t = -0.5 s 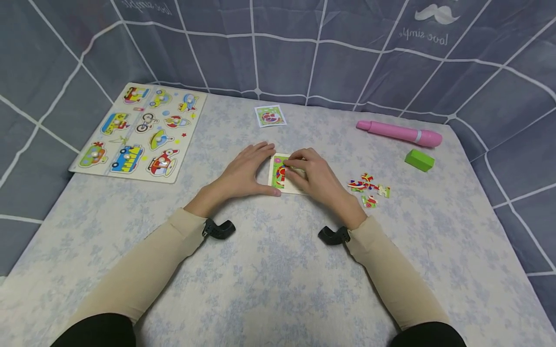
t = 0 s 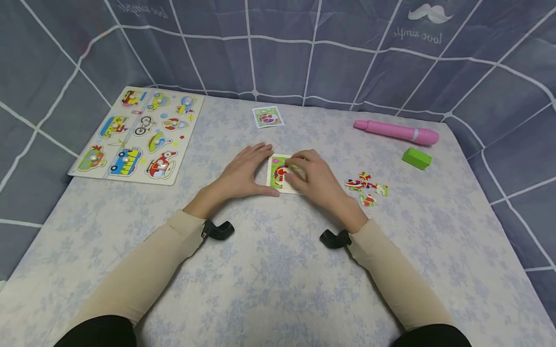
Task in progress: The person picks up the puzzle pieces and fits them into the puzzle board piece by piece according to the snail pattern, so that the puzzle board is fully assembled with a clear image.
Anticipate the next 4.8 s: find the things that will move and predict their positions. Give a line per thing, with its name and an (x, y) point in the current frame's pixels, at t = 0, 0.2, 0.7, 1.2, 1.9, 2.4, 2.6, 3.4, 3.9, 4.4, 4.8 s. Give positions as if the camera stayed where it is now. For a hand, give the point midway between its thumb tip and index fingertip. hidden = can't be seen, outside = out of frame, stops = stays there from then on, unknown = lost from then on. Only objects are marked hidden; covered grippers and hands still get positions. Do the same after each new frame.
red center puzzle piece: (365, 178) (365, 178) (365, 178) (365, 178) (370, 179) (368, 176) (367, 172) (303, 170) (291, 170) (289, 174) (287, 173)
right hand: (284, 168) (303, 165) (362, 167) (366, 180) (366, 178) (366, 177) (365, 172) (301, 165) (289, 167) (283, 172) (284, 174)

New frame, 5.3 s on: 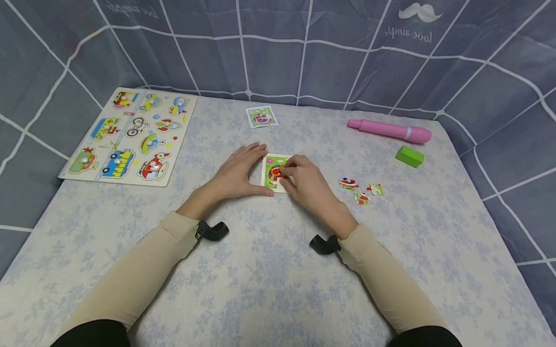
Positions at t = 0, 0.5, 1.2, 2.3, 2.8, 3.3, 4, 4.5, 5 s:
red and blue striped puzzle piece: (348, 183) (348, 183) (348, 183) (349, 181) (350, 182) (349, 181) (323, 178) (288, 178) (282, 181)
right hand: (277, 174) (277, 174) (282, 173) (346, 184) (346, 183) (344, 182) (319, 180) (282, 182) (275, 184)

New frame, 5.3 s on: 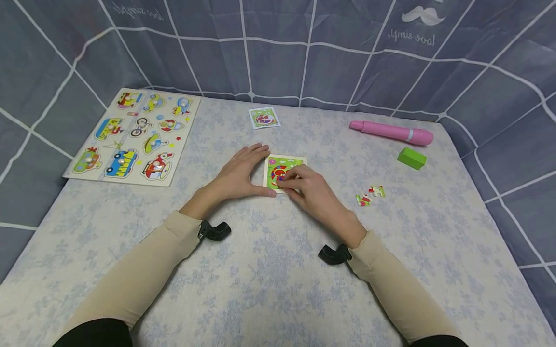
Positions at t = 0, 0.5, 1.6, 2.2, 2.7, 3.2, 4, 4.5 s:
green and white edge puzzle piece: (377, 191) (377, 191) (377, 191) (379, 191) (378, 190) (361, 180) (299, 172) (297, 174)
right hand: (278, 186) (279, 191) (378, 178) (380, 192) (379, 189) (363, 177) (302, 167) (295, 170)

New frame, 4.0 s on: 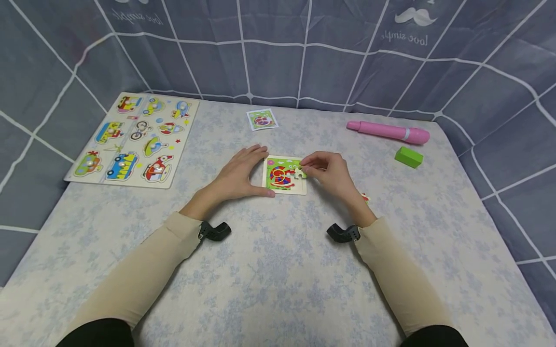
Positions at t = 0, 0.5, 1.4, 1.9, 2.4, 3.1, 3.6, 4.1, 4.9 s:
red and green corner puzzle piece: (366, 198) (366, 198) (366, 198) (366, 198) (366, 198) (364, 197) (357, 196) (350, 193) (306, 181)
right hand: (300, 167) (293, 170) (305, 169) (341, 174) (360, 182) (362, 199) (357, 193) (346, 192) (303, 178)

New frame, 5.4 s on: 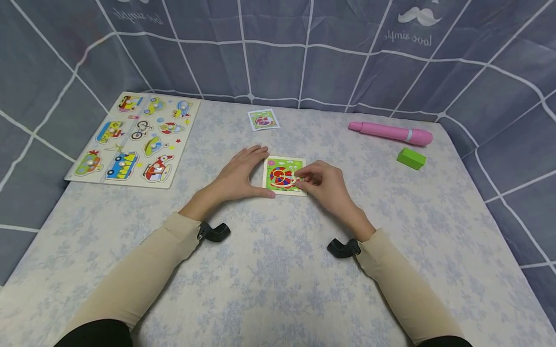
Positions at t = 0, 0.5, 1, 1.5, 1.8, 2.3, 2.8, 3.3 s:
right hand: (293, 180) (290, 183) (288, 187) (292, 188) (291, 188) (285, 188) (272, 181) (265, 175)

